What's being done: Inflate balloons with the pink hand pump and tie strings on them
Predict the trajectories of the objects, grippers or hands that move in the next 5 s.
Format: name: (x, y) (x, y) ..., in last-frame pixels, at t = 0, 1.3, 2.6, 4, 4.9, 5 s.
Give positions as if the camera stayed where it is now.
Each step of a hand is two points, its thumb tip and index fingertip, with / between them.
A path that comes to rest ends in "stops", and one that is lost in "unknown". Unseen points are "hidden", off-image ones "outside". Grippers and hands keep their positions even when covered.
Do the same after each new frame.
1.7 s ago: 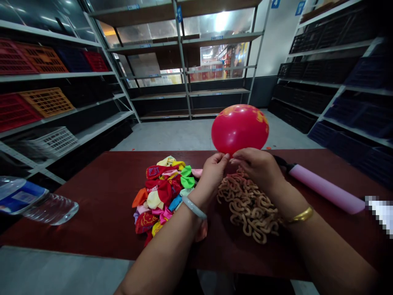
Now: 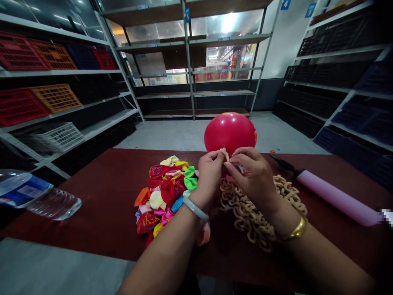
red balloon with gold print: (230, 134) (232, 120) (230, 115) (231, 108) (237, 113) (230, 116)
tan string: (225, 155) (242, 155) (234, 159) (238, 160) (240, 163) (242, 160)
left hand: (228, 151)/(228, 161) (239, 156)/(242, 160) (239, 157)/(241, 165) (239, 157)/(237, 167) (238, 160)/(241, 166) (240, 160)/(243, 165)
right hand: (229, 164)/(228, 163) (241, 156)/(245, 158) (240, 158)/(242, 157) (244, 157)/(242, 158) (243, 159)/(245, 158) (245, 154)/(245, 156)

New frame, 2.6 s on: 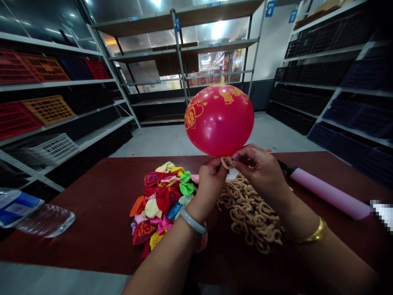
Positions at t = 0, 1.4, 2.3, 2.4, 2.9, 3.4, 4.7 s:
red balloon with gold print: (219, 120) (219, 114) (225, 118) (220, 121) (217, 128) (223, 123) hidden
light pink balloon: (195, 179) (195, 179) (195, 179) (195, 179) (195, 179) (195, 179) (202, 165)
tan string: (225, 162) (229, 163) (232, 166) (234, 163) (239, 165) (227, 165) hidden
left hand: (230, 160)/(233, 168) (230, 160)/(230, 171) (230, 164)/(234, 168) (232, 164)/(235, 168) (236, 163)/(240, 167) (228, 163)/(229, 163) (182, 145)/(187, 144)
right hand: (230, 162)/(233, 160) (234, 161)/(233, 162) (233, 162)/(236, 161) (235, 157)/(236, 159) (241, 149)/(243, 155) (226, 154)/(227, 156) (201, 165)/(206, 169)

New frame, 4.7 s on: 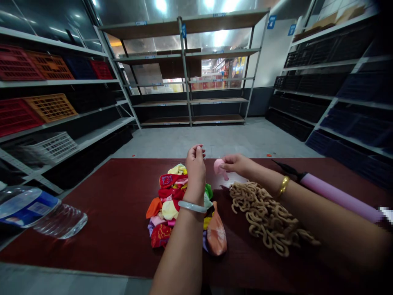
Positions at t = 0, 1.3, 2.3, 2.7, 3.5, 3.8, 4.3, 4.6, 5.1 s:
light pink balloon: (219, 167) (199, 151) (208, 155) (214, 154) (217, 154) (208, 165) (164, 155) (175, 156) (174, 157)
pink hand pump: (335, 195) (321, 183) (260, 172) (263, 175) (271, 174) (261, 181) (263, 178) (267, 180) (261, 181)
left hand: (200, 147)/(203, 146) (204, 147)/(207, 146) (215, 149)/(217, 152) (223, 150)/(224, 150) (227, 149)/(230, 147) (218, 151)/(221, 163) (185, 142)/(185, 159) (196, 144)/(198, 162) (201, 145)/(203, 165)
right hand: (218, 167)/(222, 171) (313, 187)/(313, 175) (257, 181)/(251, 160) (257, 184)/(250, 164) (258, 184)/(249, 164) (250, 189)/(245, 169) (249, 186)/(246, 169) (253, 185)/(250, 169) (247, 186)/(244, 170)

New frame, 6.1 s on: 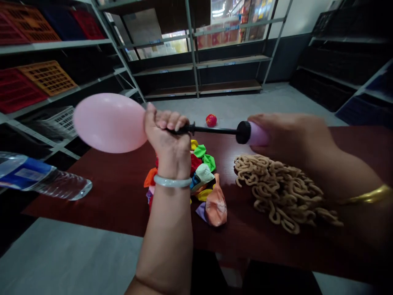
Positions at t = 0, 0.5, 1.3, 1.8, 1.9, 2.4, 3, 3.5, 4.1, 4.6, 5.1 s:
light pink balloon: (111, 123) (169, 118) (165, 124) (107, 123) (106, 123) (163, 125) (129, 127) (133, 111) (147, 119) (114, 118) (131, 115)
pink hand pump: (255, 134) (253, 144) (261, 145) (275, 137) (279, 136) (260, 146) (275, 139) (265, 138) (264, 140) (274, 138) (269, 143)
left hand: (151, 97)/(162, 123) (204, 105)/(213, 128) (199, 107)/(209, 130) (160, 101)/(170, 125) (158, 100)/(170, 126) (209, 110)/(216, 132) (173, 105)/(187, 128) (190, 102)/(200, 127) (195, 108)/(202, 128) (167, 96)/(186, 126) (191, 102)/(201, 126)
right hand: (253, 143)/(252, 122) (246, 149)/(247, 129) (255, 150)/(254, 130) (265, 146)/(260, 127) (269, 145)/(264, 125) (252, 153)/(252, 136) (268, 145)/(266, 129) (259, 146)/(258, 128) (263, 145)/(261, 130) (264, 146)/(263, 129) (258, 151)/(259, 131)

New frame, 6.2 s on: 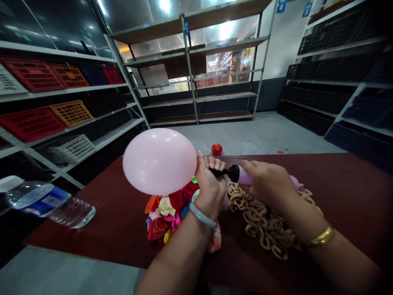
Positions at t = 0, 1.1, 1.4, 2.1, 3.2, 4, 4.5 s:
light pink balloon: (160, 161) (154, 161) (131, 163) (159, 163) (163, 160) (146, 164) (160, 159)
left hand: (199, 149)/(205, 165) (200, 150)/(209, 168) (177, 147)/(185, 163) (197, 151)/(209, 168) (201, 153)/(210, 169) (189, 150)/(198, 165) (199, 150)/(207, 164)
right hand: (242, 180)/(241, 165) (239, 181)/(238, 168) (247, 176)/(240, 163) (237, 181)/(236, 166) (237, 182)/(237, 166) (244, 181)/(242, 164) (238, 183)/(228, 168)

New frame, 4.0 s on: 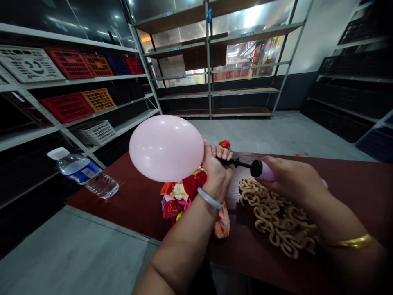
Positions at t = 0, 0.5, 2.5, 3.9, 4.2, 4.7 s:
light pink balloon: (166, 148) (179, 146) (360, 95) (267, 113) (287, 114) (238, 120)
pink hand pump: (266, 171) (257, 174) outside stops
tan string: hidden hidden hidden hidden (325, 212) (281, 174)
left hand: (206, 140)/(214, 155) (216, 141)/(223, 156) (288, 165)/(283, 183) (254, 145)/(252, 151) (253, 145)/(252, 149) (237, 139)/(237, 144)
right hand: (259, 177)/(259, 160) (253, 178)/(244, 162) (288, 160)/(281, 153) unknown

